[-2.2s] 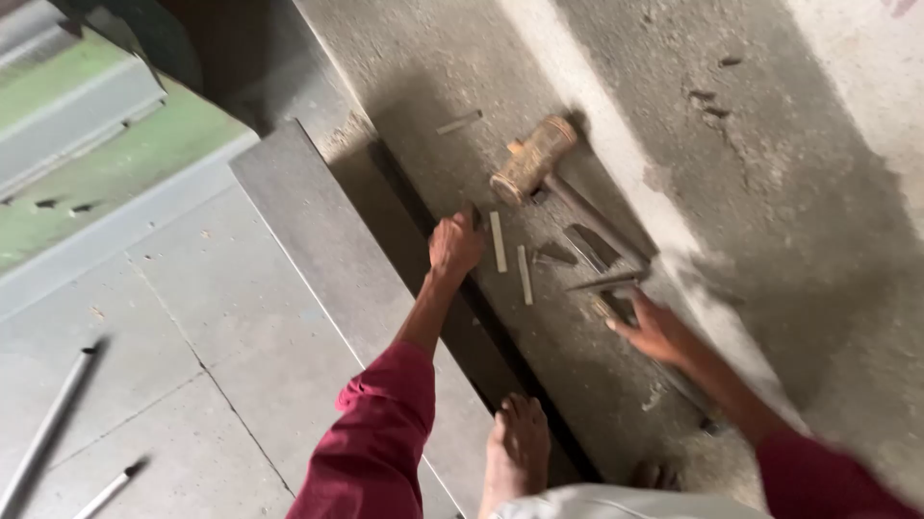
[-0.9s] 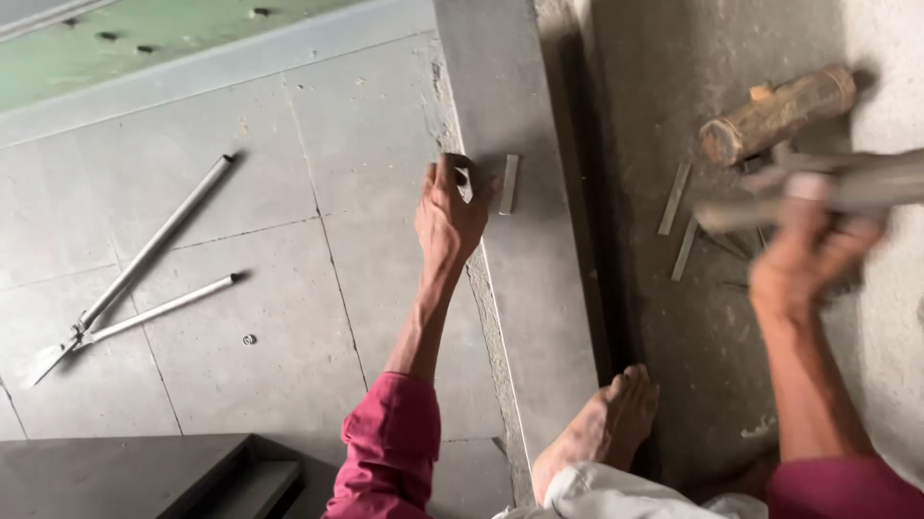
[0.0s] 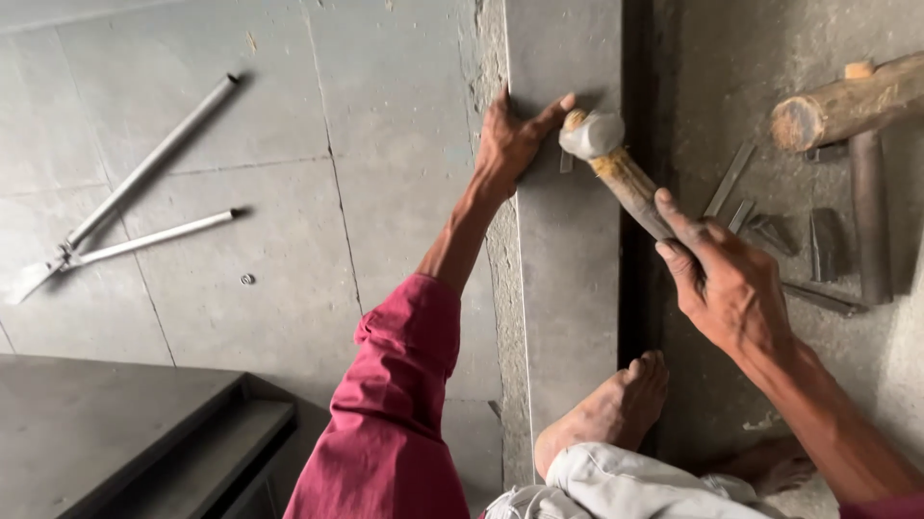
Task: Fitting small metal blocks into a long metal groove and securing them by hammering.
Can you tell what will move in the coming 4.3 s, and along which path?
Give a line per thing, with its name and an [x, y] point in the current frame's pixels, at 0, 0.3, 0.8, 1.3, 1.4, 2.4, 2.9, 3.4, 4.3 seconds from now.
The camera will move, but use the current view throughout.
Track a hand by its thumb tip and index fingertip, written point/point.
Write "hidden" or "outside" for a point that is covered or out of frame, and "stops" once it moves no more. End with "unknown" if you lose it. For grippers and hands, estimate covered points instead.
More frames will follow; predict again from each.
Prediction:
steel hammer with wooden handle: [632, 187] [632, 178] [636, 155] [613, 159] [617, 142] [607, 140] [640, 99] [688, 122] [601, 160]
small flat metal strip: [567, 147] [569, 151] [564, 138] [564, 138] [564, 138] [564, 138] [564, 138] [567, 124] [547, 137]
left hand: [569, 105]/[539, 91] [570, 112]/[537, 103] [582, 170]/[516, 144] [586, 162]/[514, 133] [585, 173]/[510, 145] [583, 170]/[509, 148] [585, 170]/[510, 144] [567, 145]/[499, 132] [575, 151]/[520, 153]
right hand: [662, 248]/[664, 194] [665, 238]/[669, 188] [669, 222]/[672, 165] [652, 207]/[640, 157] [658, 208]/[652, 157] [645, 192]/[644, 148] [672, 147]/[668, 96] [717, 174]/[721, 124] [649, 213]/[640, 164]

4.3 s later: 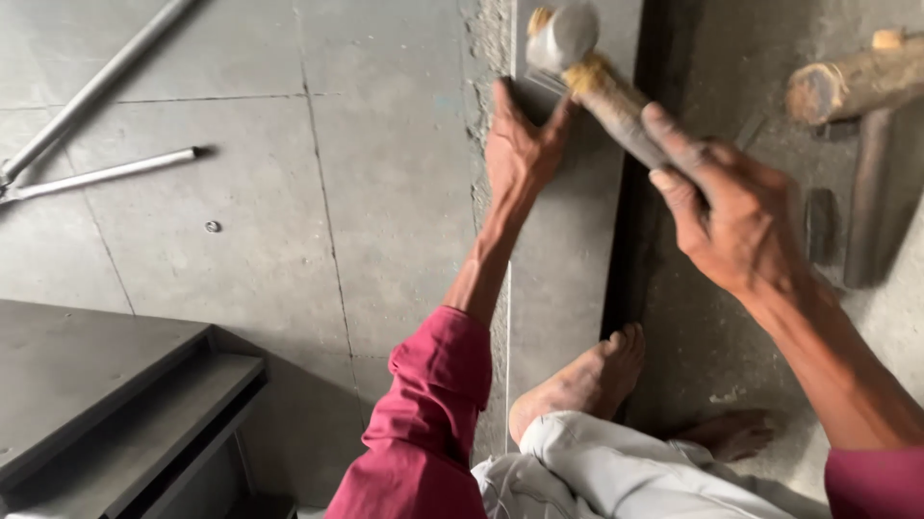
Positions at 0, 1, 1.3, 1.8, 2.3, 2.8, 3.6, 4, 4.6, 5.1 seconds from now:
steel hammer with wooden handle: [612, 108] [600, 75] [626, 137] [615, 230] [622, 257] [622, 257] [622, 257] [622, 257] outside [764, 110]
small flat metal strip: [549, 81] [553, 81] [557, 79] [534, 32] [644, 50] [573, 23] stops
small flat metal strip: [748, 133] [748, 133] [748, 133] [748, 133] [748, 133] [748, 133] [755, 148] [775, 165] stops
narrow flat metal strip: [743, 200] [743, 200] [743, 200] [743, 200] [743, 200] [743, 200] [731, 227] [764, 223] stops
short steel chisel with flared head: [773, 209] [773, 209] [773, 209] [773, 209] [773, 207] [634, 179] [556, 19] [559, 37] [555, 36] [577, 51]
small hollow steel socket: hidden hidden hidden [454, 7] outside [508, 60] hidden hidden hidden hidden
left hand: [577, 101]/[516, 99] [576, 89]/[505, 78] [556, 64]/[527, 48] [486, 11]/[489, 27] [616, 2]/[573, 9] [536, 73]/[533, 60] [588, 16]/[588, 1] [584, 57]/[585, 35] [581, 50]/[585, 34] [575, 67]/[585, 36]
right hand: [657, 173]/[656, 115] [645, 123]/[632, 60] [661, 194]/[660, 144] [647, 273]/[661, 251] [788, 210]/[831, 189] [627, 177]/[645, 146] [718, 197]/[720, 176] [638, 261]/[659, 239] [831, 162]/[826, 170] [753, 201]/[795, 197]

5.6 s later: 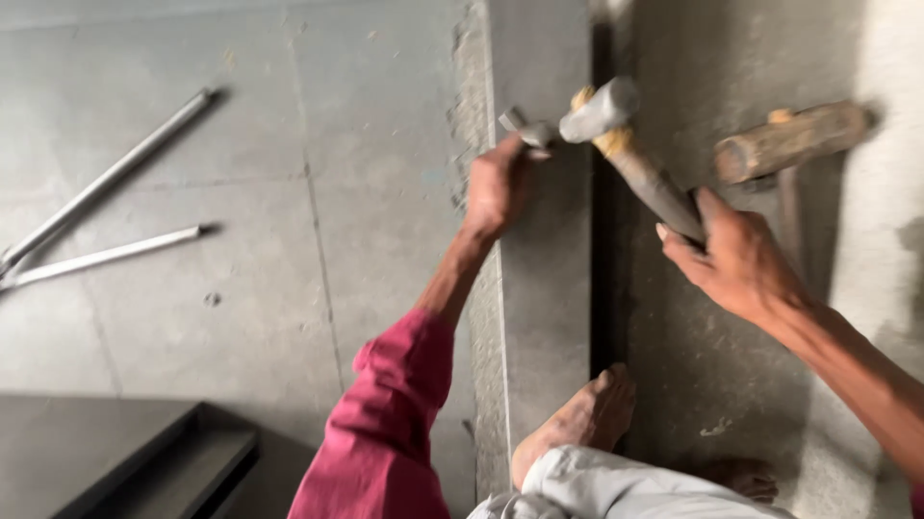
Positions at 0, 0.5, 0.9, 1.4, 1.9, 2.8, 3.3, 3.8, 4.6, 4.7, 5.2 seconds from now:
steel hammer with wooden handle: [640, 173] [731, 185] [769, 242] [699, 200] [858, 204] [723, 165] [623, 140] [911, 166] [807, 94] [718, 160] [570, 350]
short steel chisel with flared head: [536, 137] [531, 136] [548, 159] [530, 137] [550, 122] [537, 104] [538, 96] [534, 105] [538, 107] [543, 110] [524, 231]
left hand: [538, 151]/[543, 138] [537, 145]/[539, 136] [532, 168]/[549, 137] [537, 142]/[535, 128] [548, 130]/[554, 107] [534, 114]/[536, 90] [533, 114]/[540, 86] [543, 119]/[532, 103] [531, 131]/[535, 107] [534, 121]/[540, 102] [557, 233]/[541, 216]
right hand: [666, 240]/[688, 230] [731, 253]/[752, 252] [683, 278]/[703, 281] [711, 265]/[737, 263] [700, 240]/[717, 224] [663, 219]/[679, 239] [653, 204]/[676, 187] [778, 211]/[783, 186] [709, 193]/[731, 190] [677, 189]/[688, 209] [597, 405]/[611, 381]

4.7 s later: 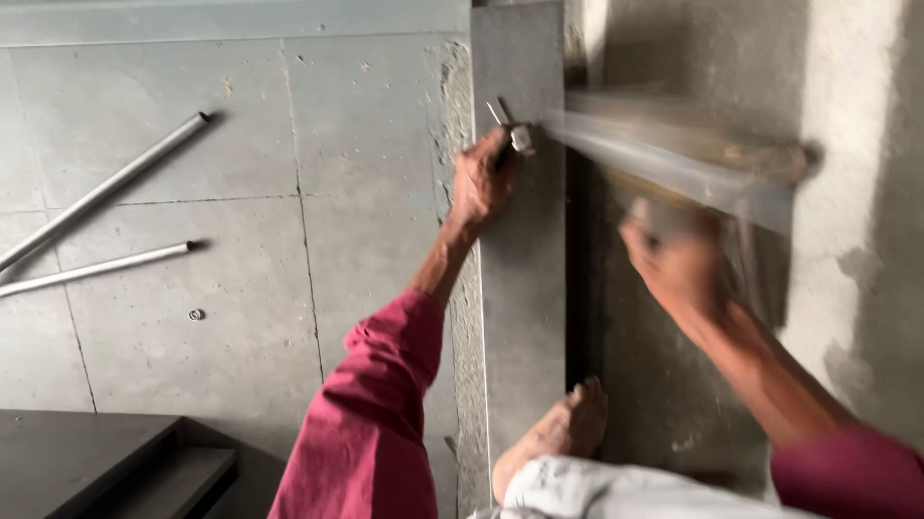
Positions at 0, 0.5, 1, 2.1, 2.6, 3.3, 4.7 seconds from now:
steel hammer with wooden handle: [671, 187] [546, 362] [560, 372] [560, 372] [560, 372] [560, 372] [646, 276]
small flat metal strip: [502, 117] [502, 117] [495, 139] [508, 211] [512, 214] [508, 209] hidden
short steel chisel with flared head: [520, 140] [503, 249] [521, 279] stops
long pointed steel punch: hidden [729, 317] [729, 317] hidden hidden [552, 204] [532, 213]
left hand: [512, 150]/[516, 133] [533, 251]/[518, 235] [501, 148]/[495, 132] [517, 217]/[514, 197] [518, 218]/[517, 196] [510, 219]/[509, 203] [514, 218]/[529, 205]
right hand: [636, 211]/[646, 229] [571, 413]/[583, 390] [760, 279]/[759, 278] [633, 256]/[641, 251] [695, 319]/[702, 301] [564, 208]/[566, 199] [671, 326]/[690, 295]

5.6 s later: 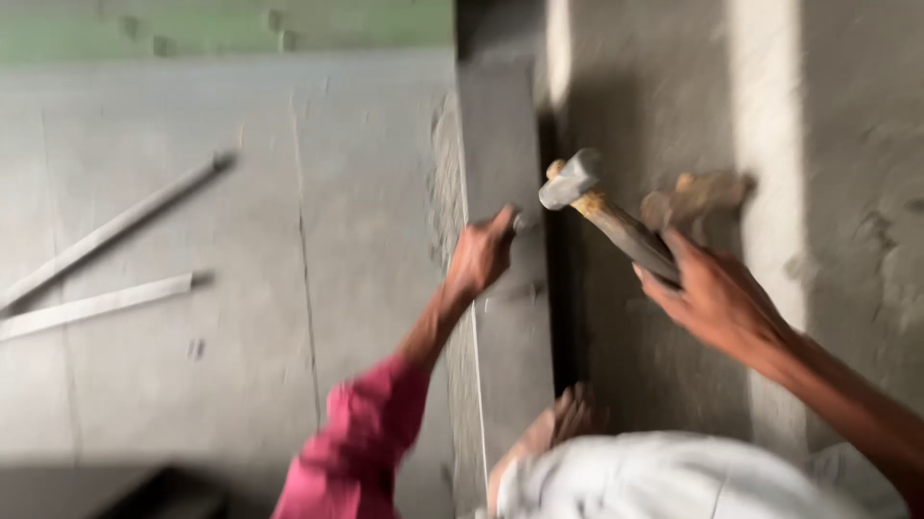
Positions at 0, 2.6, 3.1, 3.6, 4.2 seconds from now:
long pointed steel punch: [517, 221] hidden hidden hidden [785, 231]
square sheet metal plate: hidden hidden hidden outside [890, 269]
right hand: [648, 294]/[664, 277] [638, 252]/[643, 227] unknown

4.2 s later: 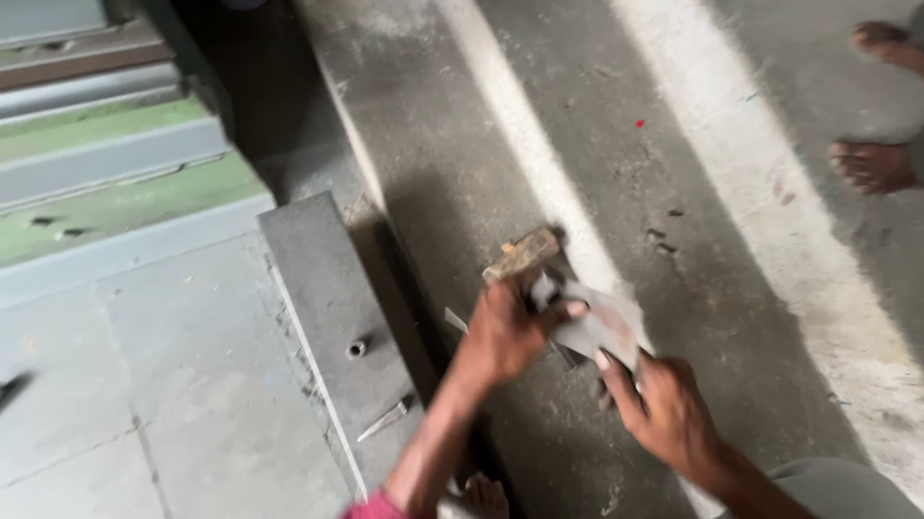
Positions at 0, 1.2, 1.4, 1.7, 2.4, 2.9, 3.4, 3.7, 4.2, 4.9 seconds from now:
steel hammer with wooden handle: hidden [354, 303] [374, 340] [413, 498] [433, 510] [433, 510] [433, 510] [432, 510] [398, 365] [392, 361]
small flat metal strip: hidden [319, 300] [318, 307] [332, 289] [374, 349] [368, 346] [371, 346] [369, 353] hidden hidden
long pointed steel punch: [543, 293] [304, 285] [267, 293] [268, 309] [271, 352] [320, 343] [342, 356] [345, 356] [332, 352] [356, 346]
square sheet metal plate: [595, 323] [455, 202] stops
left hand: [574, 299]/[562, 284] [319, 291]/[306, 284] [271, 298]/[270, 289] [334, 294]/[328, 292] [260, 347]/[257, 323] [331, 346]/[329, 336] [351, 358]/[350, 345] [343, 361]/[344, 345] [338, 361]/[329, 352] [341, 353]/[343, 321]
right hand: [608, 349]/[605, 361] [393, 324]/[380, 279] [414, 374]/[396, 330] outside/[456, 489] [381, 349]/[380, 345] [382, 344]/[382, 342] [400, 358]/[414, 351] outside/[485, 497] [485, 378]/[491, 351] [466, 372]/[467, 328]

